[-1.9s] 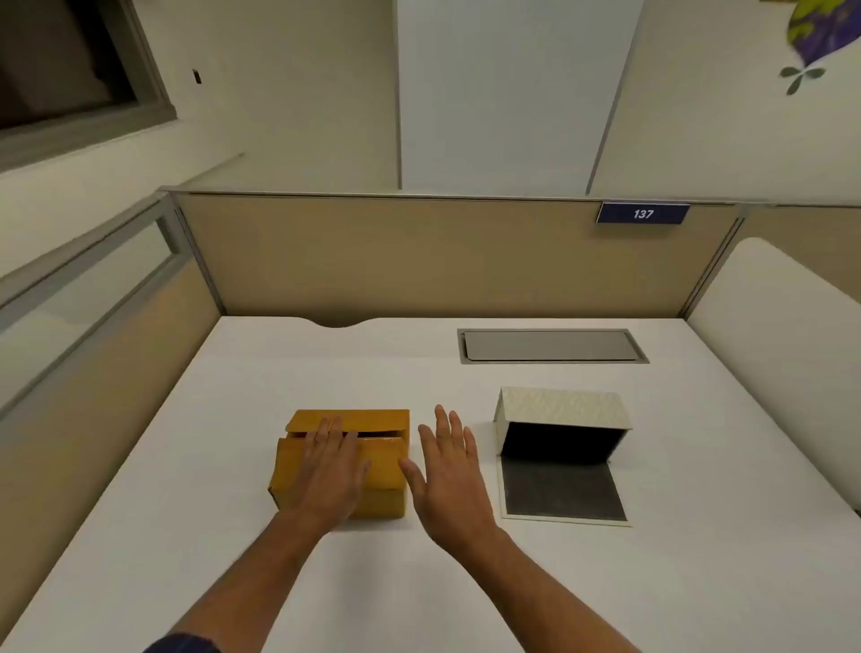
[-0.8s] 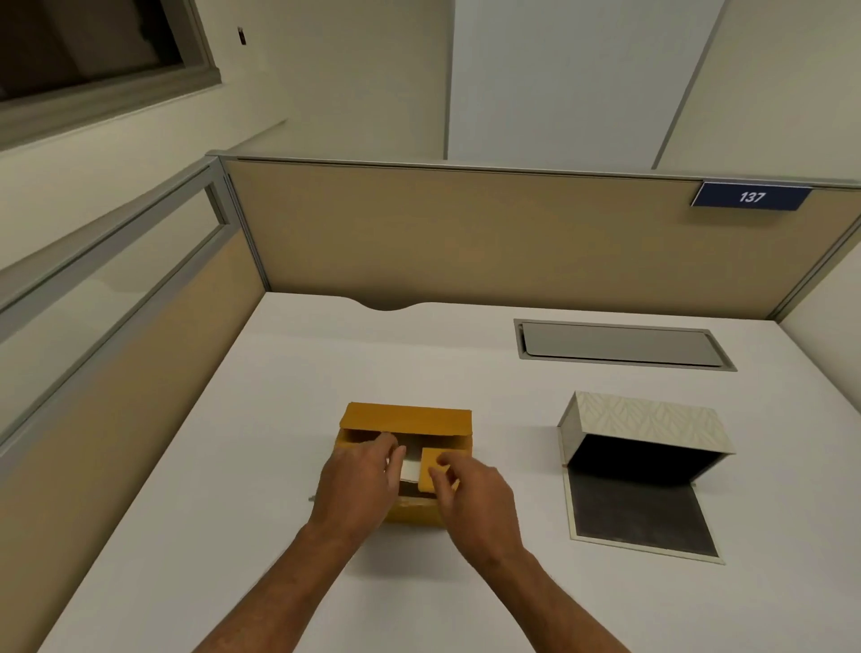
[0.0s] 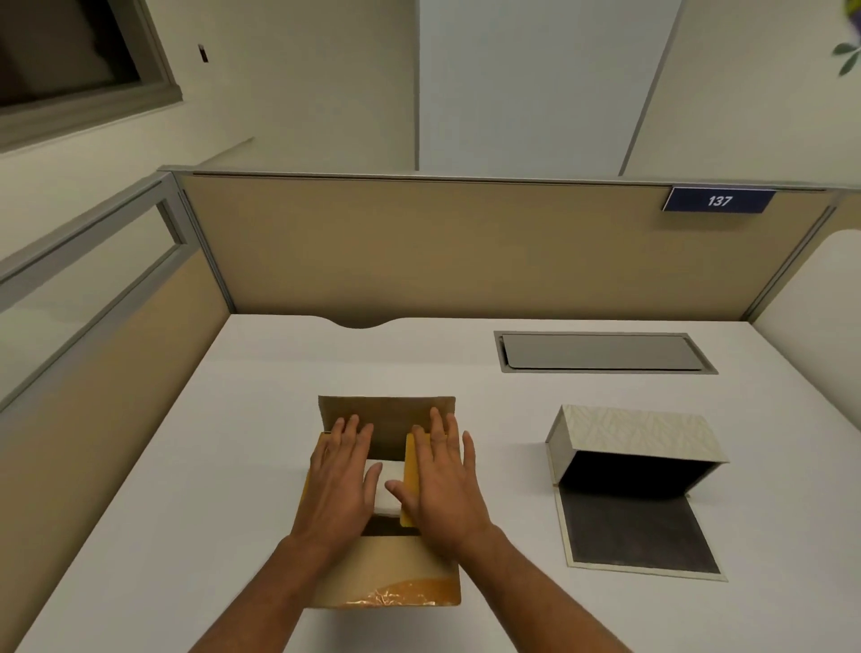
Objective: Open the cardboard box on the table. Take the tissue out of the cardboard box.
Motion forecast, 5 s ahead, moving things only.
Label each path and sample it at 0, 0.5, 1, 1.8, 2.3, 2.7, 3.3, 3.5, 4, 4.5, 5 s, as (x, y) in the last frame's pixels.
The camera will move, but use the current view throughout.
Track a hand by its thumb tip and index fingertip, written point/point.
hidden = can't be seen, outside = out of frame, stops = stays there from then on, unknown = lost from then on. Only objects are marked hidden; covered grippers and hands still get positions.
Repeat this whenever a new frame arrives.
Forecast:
stack of white tissues: (387, 487) (387, 487) (387, 487) (387, 487) (386, 493) (386, 498) (384, 501) stops
left hand: (379, 459)/(368, 421) (350, 455)/(353, 415) (312, 485)/(294, 454) (362, 486)/(359, 447) (370, 483)/(358, 446) (373, 484)/(360, 447) stops
right hand: (385, 475)/(415, 420) (407, 466)/(414, 417) (456, 482)/(471, 462) (401, 486)/(406, 446) (400, 501)/(402, 468) (397, 512)/(404, 476) (394, 524)/(402, 470) (393, 528)/(401, 470) (389, 526)/(404, 475) (392, 529)/(406, 480) (392, 524)/(407, 485)

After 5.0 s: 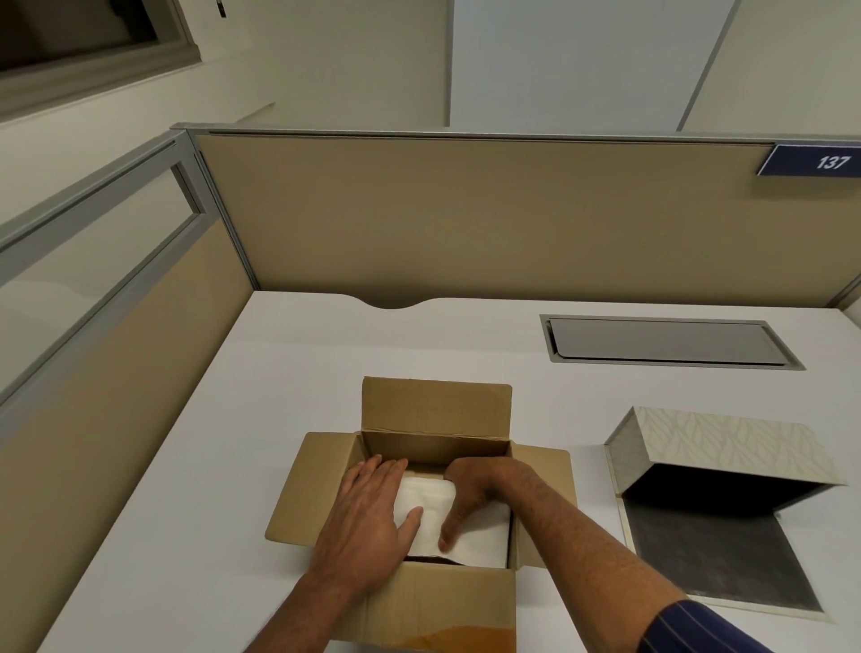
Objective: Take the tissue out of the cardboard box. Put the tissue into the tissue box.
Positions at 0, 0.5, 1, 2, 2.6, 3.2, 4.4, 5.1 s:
stack of white tissues: (428, 517) (428, 521) (431, 500) (433, 489) (434, 472) (522, 484) (771, 545) (749, 526)
left hand: (422, 499)/(402, 450) (425, 511)/(405, 455) (429, 518)/(410, 444) (396, 515)/(402, 454) (397, 464)/(367, 400) (439, 418)/(434, 406) (694, 498)/(615, 474) (674, 485)/(607, 470)
right hand: (436, 539)/(449, 491) (441, 545)/(442, 487) (448, 533)/(441, 470) (455, 519)/(461, 462) (465, 474)/(500, 407) (569, 450)/(588, 395) (834, 543)/(846, 526) (808, 513)/(830, 502)

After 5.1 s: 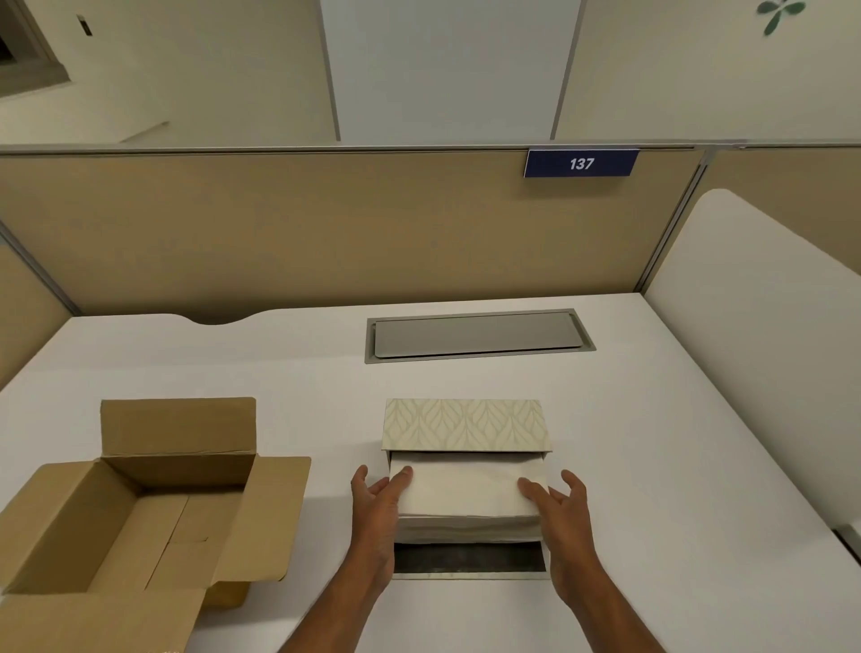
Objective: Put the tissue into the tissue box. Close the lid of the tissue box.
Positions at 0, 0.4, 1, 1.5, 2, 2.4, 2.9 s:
cream patterned tissue box: (465, 442) (465, 442) (466, 439) (462, 441) (465, 490) (468, 514) (468, 521)
left hand: (410, 470)/(371, 462) (408, 470)/(373, 459) (404, 433)/(381, 404) (417, 434)/(412, 392) (435, 521)/(433, 463) (428, 578)/(426, 532) (413, 582)/(420, 531)
right hand: (521, 480)/(558, 467) (517, 481)/(551, 472) (522, 436)/(553, 406) (495, 427)/(507, 394) (489, 529)/(502, 469) (496, 568)/(498, 527) (497, 574)/(499, 534)

